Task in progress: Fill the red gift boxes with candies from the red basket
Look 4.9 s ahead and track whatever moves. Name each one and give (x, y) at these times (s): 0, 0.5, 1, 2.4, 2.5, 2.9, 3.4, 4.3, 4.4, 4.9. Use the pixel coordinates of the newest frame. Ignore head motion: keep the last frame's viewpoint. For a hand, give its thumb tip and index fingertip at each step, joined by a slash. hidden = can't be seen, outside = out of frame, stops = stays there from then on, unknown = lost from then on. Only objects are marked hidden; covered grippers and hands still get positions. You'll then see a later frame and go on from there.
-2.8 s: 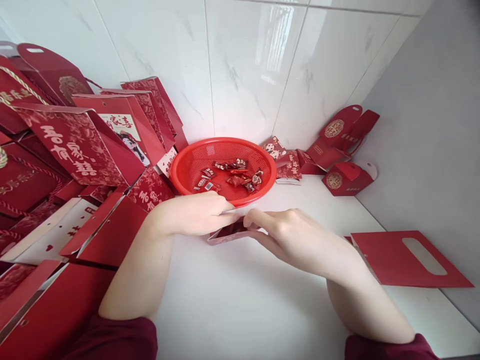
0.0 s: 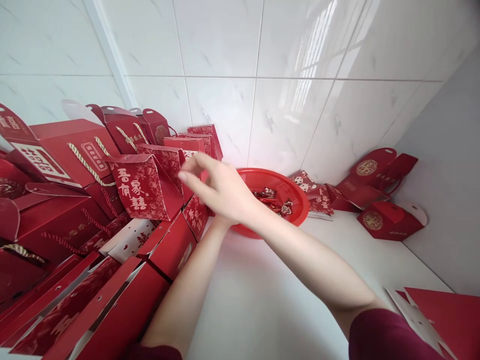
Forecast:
white and red cartoon couple gift box: (308, 188) (308, 188) (308, 188) (313, 179) (302, 196) (298, 235) (288, 239) (283, 257) stops

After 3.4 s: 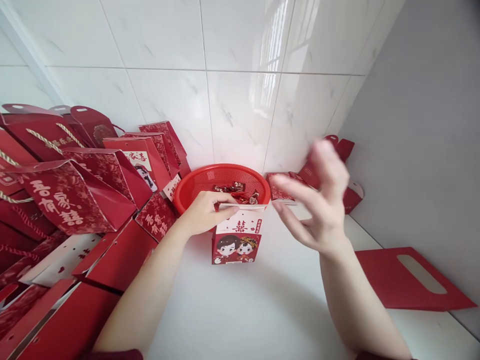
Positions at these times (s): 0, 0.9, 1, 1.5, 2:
white and red cartoon couple gift box: (238, 234) (237, 252) (236, 255) (235, 254) (231, 259)
left hand: (238, 208)/(237, 212) (235, 230)/(225, 237) (236, 230)/(222, 236) (234, 231)/(221, 240) (218, 239)/(234, 225)
right hand: (276, 203)/(272, 184) (246, 226)/(251, 236) (244, 228)/(247, 235) (249, 219)/(241, 225) (256, 236)/(253, 245)

